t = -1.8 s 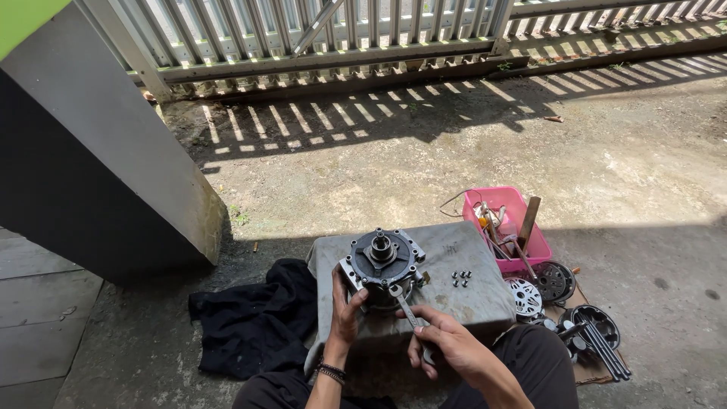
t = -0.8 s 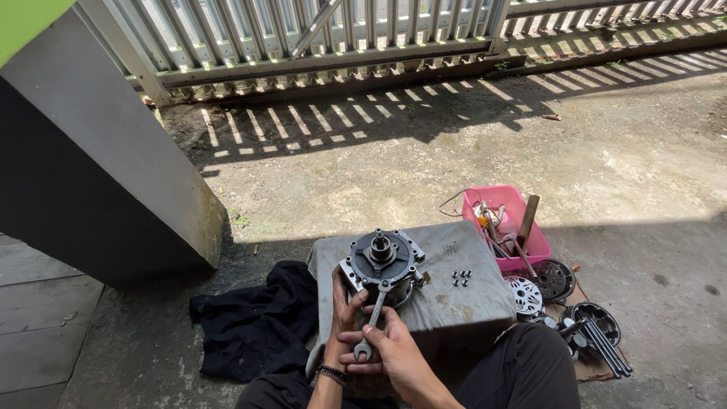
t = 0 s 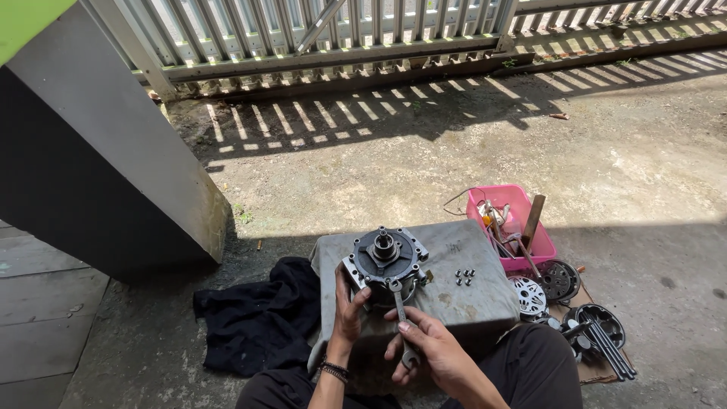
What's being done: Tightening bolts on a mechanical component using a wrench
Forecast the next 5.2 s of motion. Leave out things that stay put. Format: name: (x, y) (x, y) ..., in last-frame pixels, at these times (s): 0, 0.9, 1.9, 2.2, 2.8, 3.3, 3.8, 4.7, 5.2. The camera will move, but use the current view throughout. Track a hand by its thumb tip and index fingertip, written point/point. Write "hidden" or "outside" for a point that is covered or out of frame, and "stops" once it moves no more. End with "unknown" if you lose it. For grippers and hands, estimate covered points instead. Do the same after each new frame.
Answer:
silver combination wrench: (403, 324) (374, 320) (404, 320) (377, 318) (435, 301) (383, 321) (393, 317) (389, 324) (398, 319)
right hand: (403, 324)/(389, 316) (369, 319)/(366, 314) (406, 322)/(395, 310) (376, 324)/(371, 311) (438, 296)/(425, 292) (383, 326)/(378, 309) (391, 319)/(383, 308) (391, 328)/(386, 313) (398, 317)/(388, 305)

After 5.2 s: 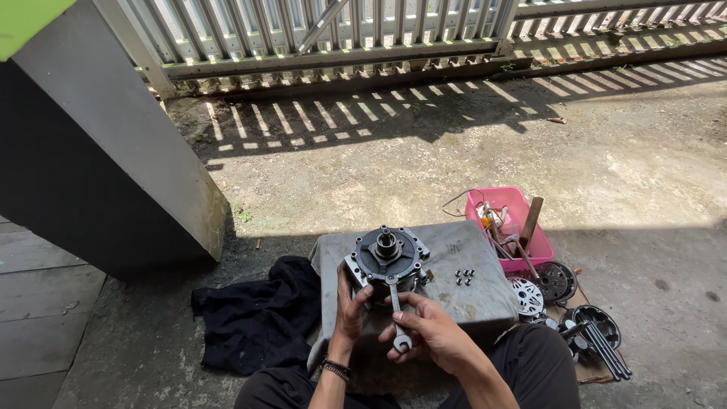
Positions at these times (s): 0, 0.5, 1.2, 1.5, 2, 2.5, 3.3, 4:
silver combination wrench: (398, 315) (426, 314) (380, 316) (377, 312) (430, 292) (395, 314) (403, 307) (402, 317)
right hand: (397, 313)/(388, 302) (431, 312)/(419, 302) (378, 317)/(373, 304) (373, 310)/(368, 304) (431, 290)/(422, 289) (396, 315)/(389, 305) (402, 302)/(387, 299) (409, 326)/(400, 317)

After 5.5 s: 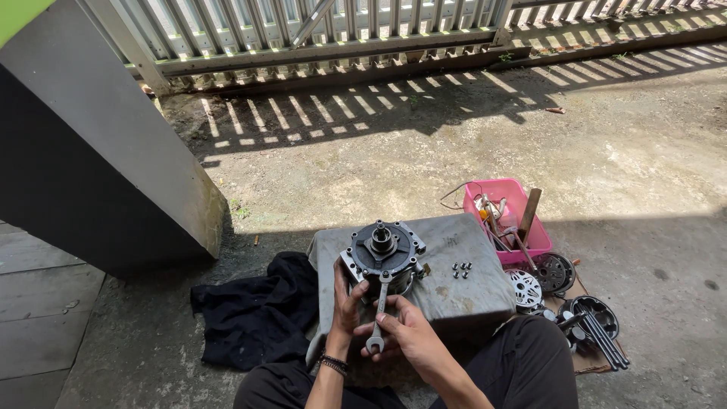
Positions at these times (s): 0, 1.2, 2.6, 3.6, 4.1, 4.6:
silver combination wrench: (381, 311) (387, 317) (389, 318) (431, 294) (394, 317) (377, 312)
right hand: (381, 314)/(374, 305) (389, 322)/(386, 307) (390, 319)/(383, 308) (424, 285)/(413, 281) (395, 316)/(391, 304) (374, 312)/(372, 301)

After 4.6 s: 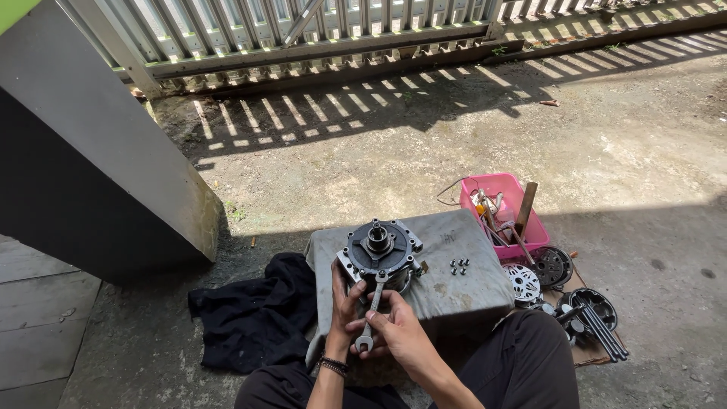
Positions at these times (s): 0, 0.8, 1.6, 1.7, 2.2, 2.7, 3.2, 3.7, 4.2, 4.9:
silver combination wrench: (373, 311) (393, 318) (369, 310) (391, 310) (402, 315) (378, 310) (404, 313) (382, 312) (378, 313) (420, 302)
right hand: (370, 312)/(368, 300) (395, 316)/(386, 302) (366, 307)/(358, 298) (386, 302)/(371, 294) (405, 312)/(394, 300) (378, 307)/(373, 296) (407, 310)/(395, 300) (382, 310)/(378, 298) (380, 313)/(375, 298) (423, 299)/(402, 294)

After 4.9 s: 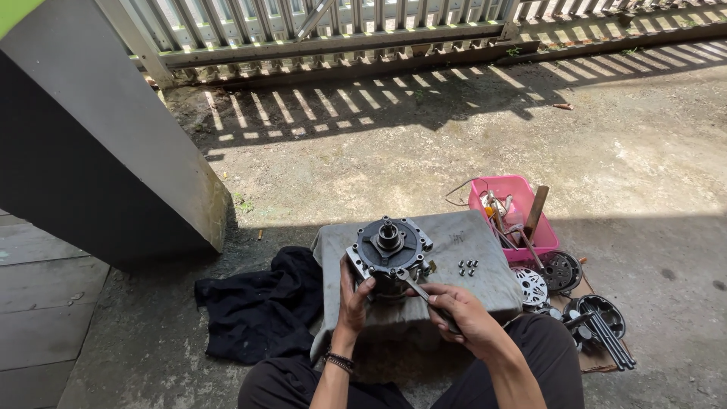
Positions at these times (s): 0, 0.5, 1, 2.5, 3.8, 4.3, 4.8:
silver combination wrench: (428, 300) (388, 311) (384, 309) (383, 307) (390, 308) (418, 296) (406, 311)
right hand: (431, 297)/(410, 292) (389, 312)/(386, 298) (385, 310)/(382, 298) (378, 307)/(375, 295) (392, 310)/(386, 298) (422, 295)/(410, 290) (409, 317)/(404, 301)

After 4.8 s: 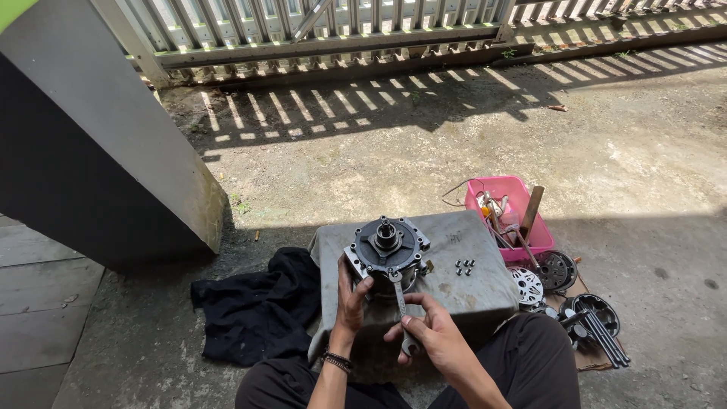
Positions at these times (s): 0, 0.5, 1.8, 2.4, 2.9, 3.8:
silver combination wrench: (403, 311) (386, 309) (390, 309) (448, 274) (404, 310) (445, 294)
right hand: (407, 318)/(402, 301) (386, 313)/(383, 299) (391, 314)/(389, 299) (461, 276)/(448, 269) (412, 316)/(404, 306) (453, 294)/(439, 282)

